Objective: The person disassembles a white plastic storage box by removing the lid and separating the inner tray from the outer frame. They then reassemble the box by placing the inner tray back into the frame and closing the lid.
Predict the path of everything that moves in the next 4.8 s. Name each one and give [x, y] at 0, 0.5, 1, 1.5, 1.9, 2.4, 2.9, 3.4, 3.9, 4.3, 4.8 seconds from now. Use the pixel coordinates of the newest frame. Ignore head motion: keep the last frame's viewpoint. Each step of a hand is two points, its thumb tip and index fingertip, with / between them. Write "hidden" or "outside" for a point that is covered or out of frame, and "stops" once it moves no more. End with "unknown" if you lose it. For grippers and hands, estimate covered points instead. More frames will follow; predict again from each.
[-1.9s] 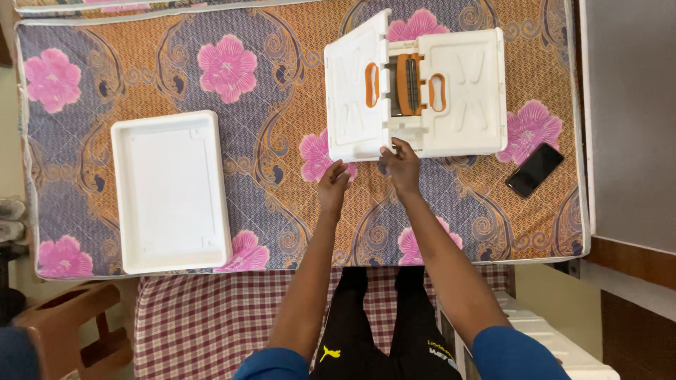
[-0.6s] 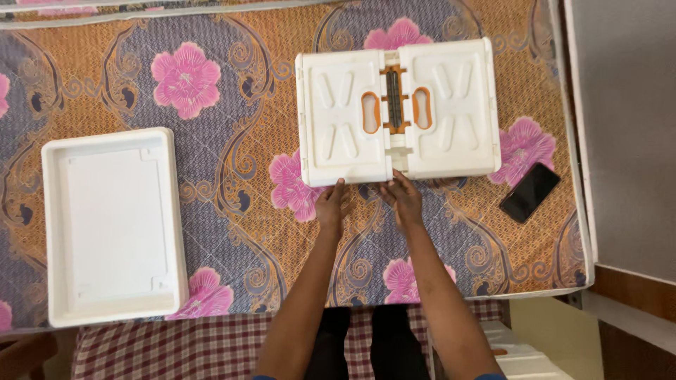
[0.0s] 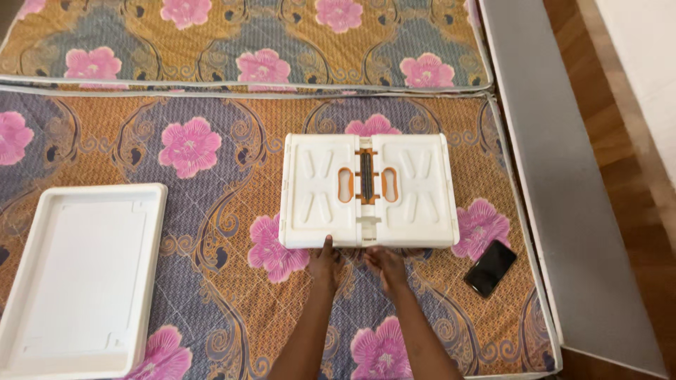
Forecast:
left hand: [329, 239]/[330, 242] [336, 235]/[336, 240] [336, 234]/[335, 239] [338, 236]/[330, 237] [352, 243]/[335, 237] [362, 253]/[358, 226] [351, 254]/[357, 227] stops
right hand: [374, 250]/[371, 248] [410, 238]/[405, 248] [407, 236]/[405, 243] [409, 238]/[411, 242] [402, 250]/[399, 251] [382, 251]/[392, 234] [385, 253]/[390, 229] [483, 244]/[493, 217] [459, 247]/[480, 221] [391, 255]/[403, 232] [388, 257]/[395, 236]

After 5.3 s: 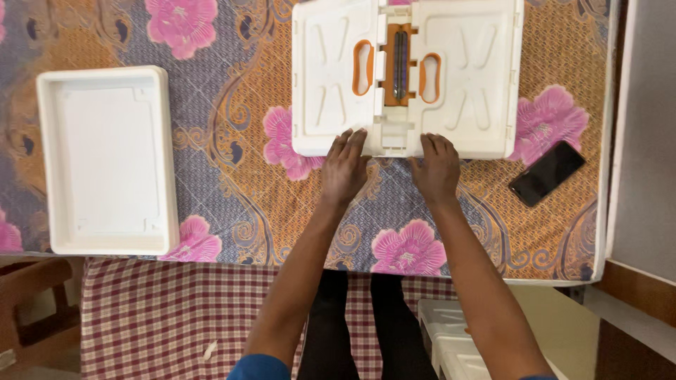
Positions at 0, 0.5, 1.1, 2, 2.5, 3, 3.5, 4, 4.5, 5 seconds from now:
folded white plastic storage box with orange handles: [401, 78] [410, 77] [405, 74] [402, 73] [398, 71] [396, 83] [416, 65] [420, 54] [442, 41] outside
left hand: [366, 156]/[362, 130] [311, 149]/[285, 121] [361, 152]/[352, 127] [336, 144]/[326, 129] [348, 151]/[327, 142] [347, 140]/[339, 127] [378, 146]/[354, 123] [391, 154]/[368, 133] [405, 145]/[383, 118] [488, 98]/[478, 72]
right hand: [413, 159]/[425, 135] [420, 158]/[427, 133] [420, 160]/[426, 133] [461, 144]/[473, 126] [497, 135]/[502, 133] [428, 189]/[429, 198] [394, 177]/[384, 184] [502, 121]/[505, 117] [516, 122]/[525, 120] [613, 91]/[617, 97]

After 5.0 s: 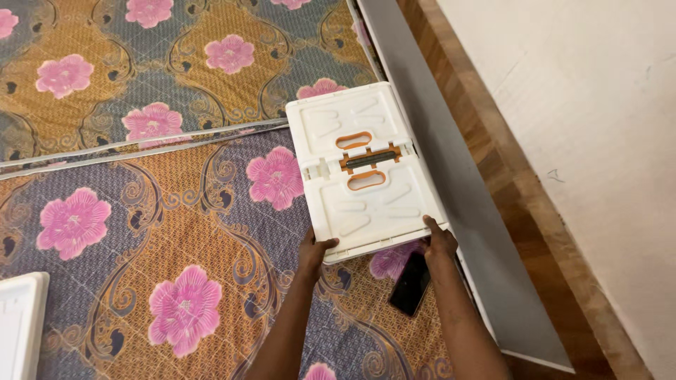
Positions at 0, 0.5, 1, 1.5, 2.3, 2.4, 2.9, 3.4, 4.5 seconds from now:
folded white plastic storage box with orange handles: [363, 167] [372, 156] [376, 148] [371, 136] stops
left hand: [336, 242]/[326, 223] [349, 222]/[338, 209] [351, 216]/[338, 208] [300, 229]/[319, 209] outside/[300, 325] outside/[308, 350] outside unknown
right hand: [424, 217]/[433, 219] [430, 201]/[437, 201] [428, 199]/[434, 202] [444, 224]/[447, 205] outside outside unknown

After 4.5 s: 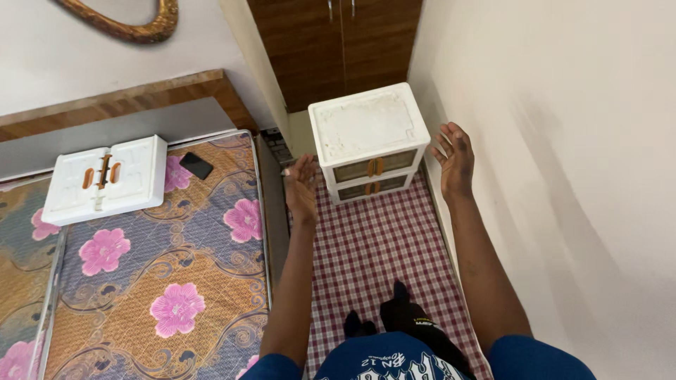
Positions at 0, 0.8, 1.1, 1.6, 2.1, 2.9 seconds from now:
left hand: [290, 172]/[304, 156] [362, 216]/[366, 195] [358, 220]/[363, 204] [357, 189]/[357, 183] [354, 171]/[350, 180] [359, 169]/[341, 172]
right hand: [460, 136]/[452, 125] [553, 164]/[533, 153] [536, 172]/[519, 162] [505, 158]/[496, 155] [462, 141]/[460, 140] [445, 138]/[443, 150]

